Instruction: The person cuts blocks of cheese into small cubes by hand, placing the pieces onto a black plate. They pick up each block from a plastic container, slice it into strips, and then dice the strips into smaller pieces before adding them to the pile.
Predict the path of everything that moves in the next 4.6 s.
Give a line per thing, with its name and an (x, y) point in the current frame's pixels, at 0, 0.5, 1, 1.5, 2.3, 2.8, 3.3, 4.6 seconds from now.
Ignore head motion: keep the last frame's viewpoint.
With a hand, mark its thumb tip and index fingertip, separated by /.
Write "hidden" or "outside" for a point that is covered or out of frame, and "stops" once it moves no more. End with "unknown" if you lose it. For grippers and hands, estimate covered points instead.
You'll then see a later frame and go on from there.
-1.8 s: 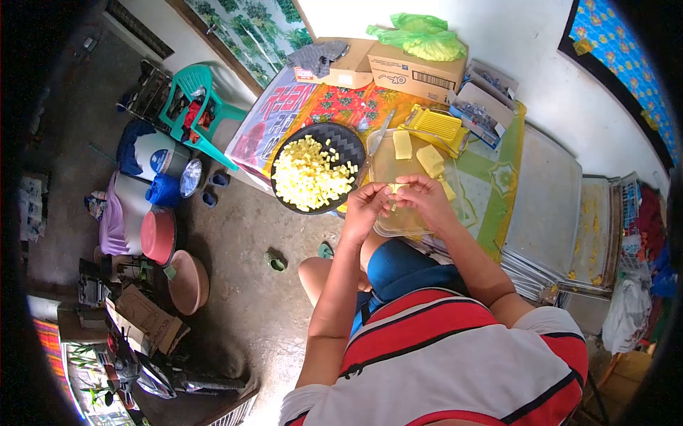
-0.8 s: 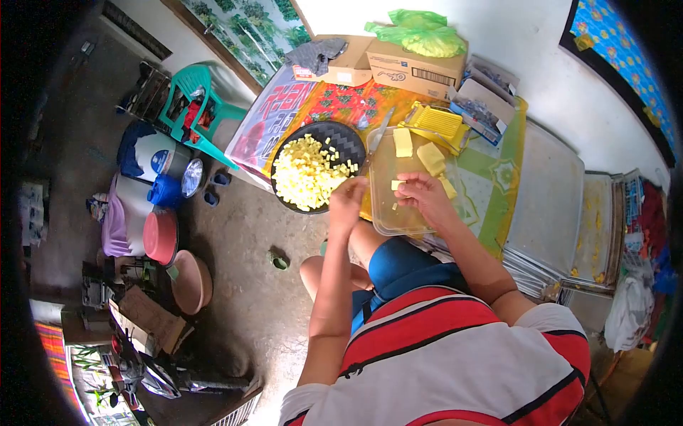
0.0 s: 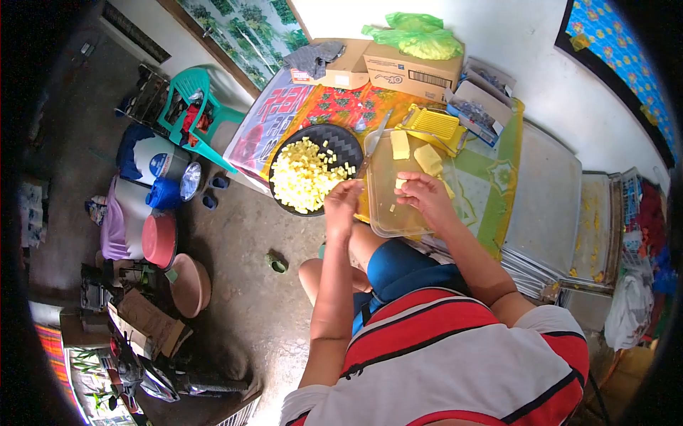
long yellow cheese strip: hidden hidden hidden hidden hidden (414, 205) (411, 199) (398, 201)
left hand: (359, 186)/(360, 185) (326, 188)/(319, 181) (386, 194)/(388, 190) (365, 184)/(368, 183) (359, 187)/(356, 178) (374, 193)/(373, 188) (320, 189)/(316, 180) (389, 194)/(394, 190)
right hand: (405, 186)/(400, 175) (401, 187)/(398, 178) (397, 193)/(393, 184) (400, 187)/(393, 178) (397, 189)/(394, 177) (405, 185)/(403, 172) (412, 207)/(410, 189) (401, 196)/(395, 178)

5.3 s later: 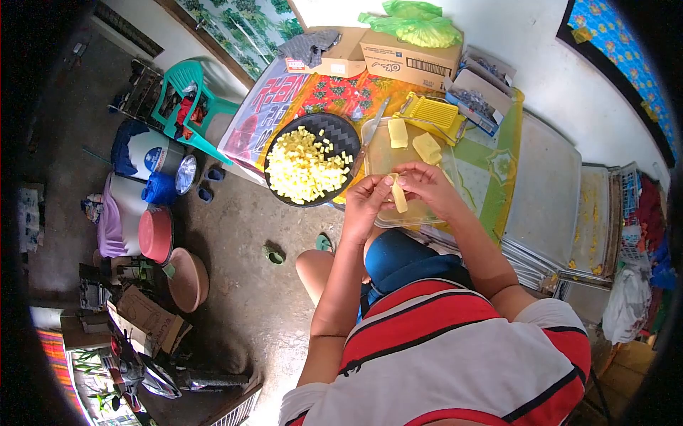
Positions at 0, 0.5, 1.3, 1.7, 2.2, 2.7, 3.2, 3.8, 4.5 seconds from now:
long yellow cheese strip: (398, 193) (399, 191) (391, 187) (383, 186) (394, 194) (397, 180) (398, 181) (401, 177) (404, 170)
long yellow cheese strip: hidden hidden (396, 185) (409, 180) (415, 190) (420, 200) stops
left hand: (388, 180)/(393, 181) (387, 182)/(392, 180) (389, 194)/(390, 175) (383, 192)/(388, 179) (395, 200)/(391, 179) (390, 198)/(388, 196) (389, 200)/(391, 196) (386, 192)/(388, 187) (324, 163)/(318, 160)
right hand: (400, 181)/(393, 172) (402, 179)/(394, 170) (401, 195)/(392, 165) (413, 194)/(408, 173) (396, 194)/(388, 177) (402, 185)/(398, 162) (402, 187)/(397, 164) (400, 187)/(397, 161) (402, 176)/(403, 159)

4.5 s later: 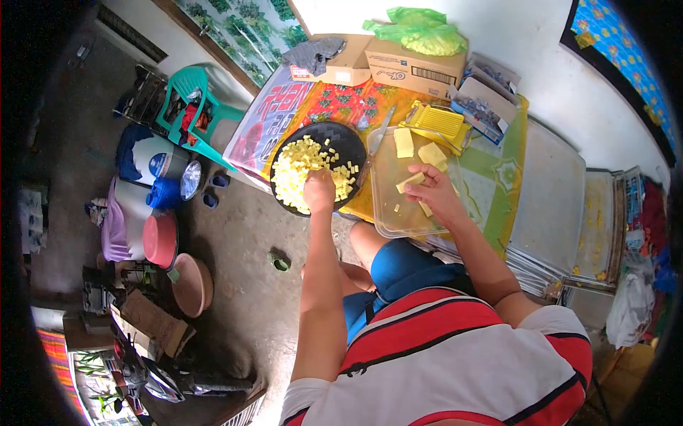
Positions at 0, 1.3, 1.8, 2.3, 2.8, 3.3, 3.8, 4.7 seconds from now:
left hand: (330, 173)/(324, 171) (325, 176)/(321, 171) (386, 189)/(386, 188) (378, 187)/(380, 184) (330, 176)/(326, 168) (389, 194)/(394, 194) (368, 182)/(368, 181) (388, 191)/(390, 187)
right hand: (409, 188)/(409, 170) (410, 188)/(410, 175) (404, 190)/(403, 179) (403, 191)/(401, 179) (405, 190)/(403, 178) (401, 193)/(399, 182) stops

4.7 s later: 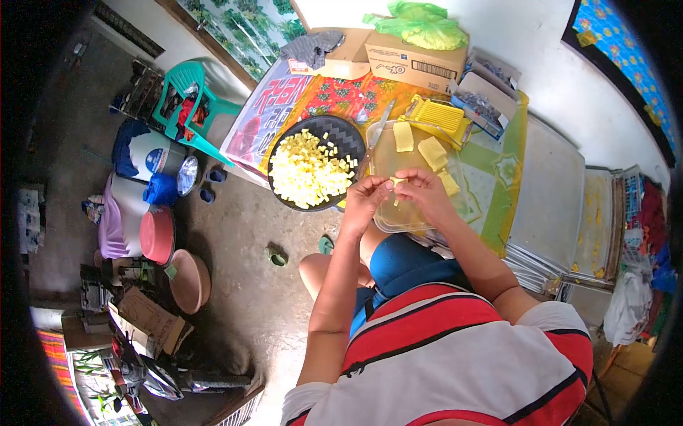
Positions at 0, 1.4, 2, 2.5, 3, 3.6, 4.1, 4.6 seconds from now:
long yellow cheese strip: (399, 180) (399, 184) (400, 181) (393, 186) (395, 185) (383, 174) (331, 150) hidden
left hand: (388, 185)/(390, 182) (391, 187)/(391, 184) (319, 167)/(314, 162) (384, 188)/(385, 185) (371, 180)/(373, 179) (323, 174)/(316, 163) (340, 197)/(335, 188) (352, 195)/(348, 188)
right hand: (401, 186)/(397, 175) (400, 190)/(398, 178) (406, 184)/(402, 174) (398, 189)/(395, 180) (401, 187)/(394, 177) (388, 178)/(384, 170) (333, 152)/(332, 146) (415, 168)/(415, 163)

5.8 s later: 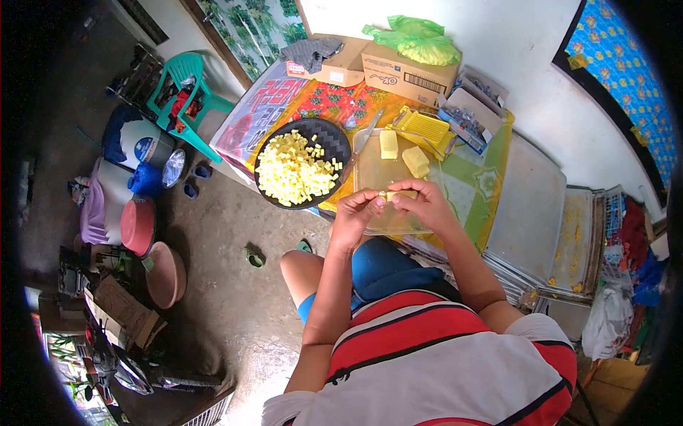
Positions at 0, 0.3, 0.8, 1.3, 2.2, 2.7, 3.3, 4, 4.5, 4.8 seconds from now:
long yellow cheese strip: (399, 195) (403, 194) (401, 192) (398, 190) (396, 193) (402, 184) (349, 154) (345, 167) (363, 170) (374, 166)
left hand: (380, 200)/(385, 198) (382, 200)/(387, 195) (315, 172)/(309, 167) (362, 183)/(359, 171) (381, 205)/(381, 196) (348, 172)/(345, 169) (311, 177)/(307, 172) (333, 172)/(332, 167) (328, 166)/(327, 164) (305, 158)/(300, 151)
right hand: (396, 199)/(390, 189) (402, 197)/(395, 186) (400, 196)/(396, 186) (394, 194)/(394, 181) (391, 203)/(388, 188) (397, 185)/(396, 179) (338, 157)/(340, 152) (347, 168)/(343, 161) (367, 171)/(363, 163) (377, 170)/(374, 159)

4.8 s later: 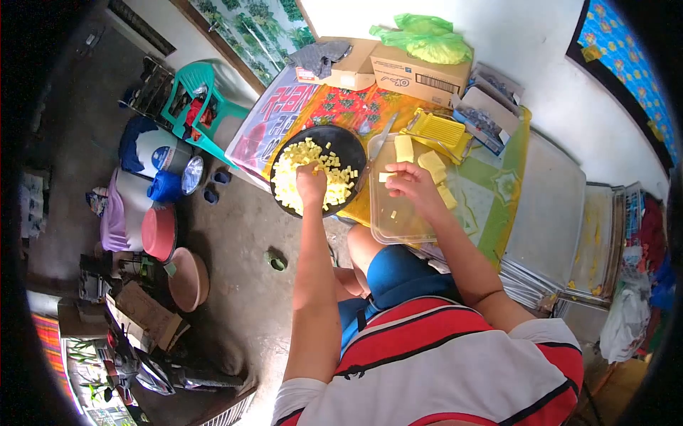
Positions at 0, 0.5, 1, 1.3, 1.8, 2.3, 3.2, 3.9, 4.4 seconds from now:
long yellow cheese strip: (387, 177) (382, 180) (389, 179) (386, 180) (379, 186) (386, 182) (375, 188) (379, 186) (372, 175)
left hand: (319, 168)/(314, 161) (373, 185)/(374, 176) (326, 173)/(323, 168) (320, 172)/(317, 165) (374, 190)/(373, 182) (354, 177)/(353, 174) (371, 192)/(370, 183) (338, 174)/(335, 173) (308, 179)/(304, 170)
right hand: (391, 181)/(387, 170) (385, 185)/(383, 173) (393, 183)/(388, 172) (391, 183)/(388, 171) (384, 191)/(383, 177) (392, 184)/(388, 171) (380, 191)/(380, 175) (384, 187)/(381, 173) (376, 178)/(374, 170)

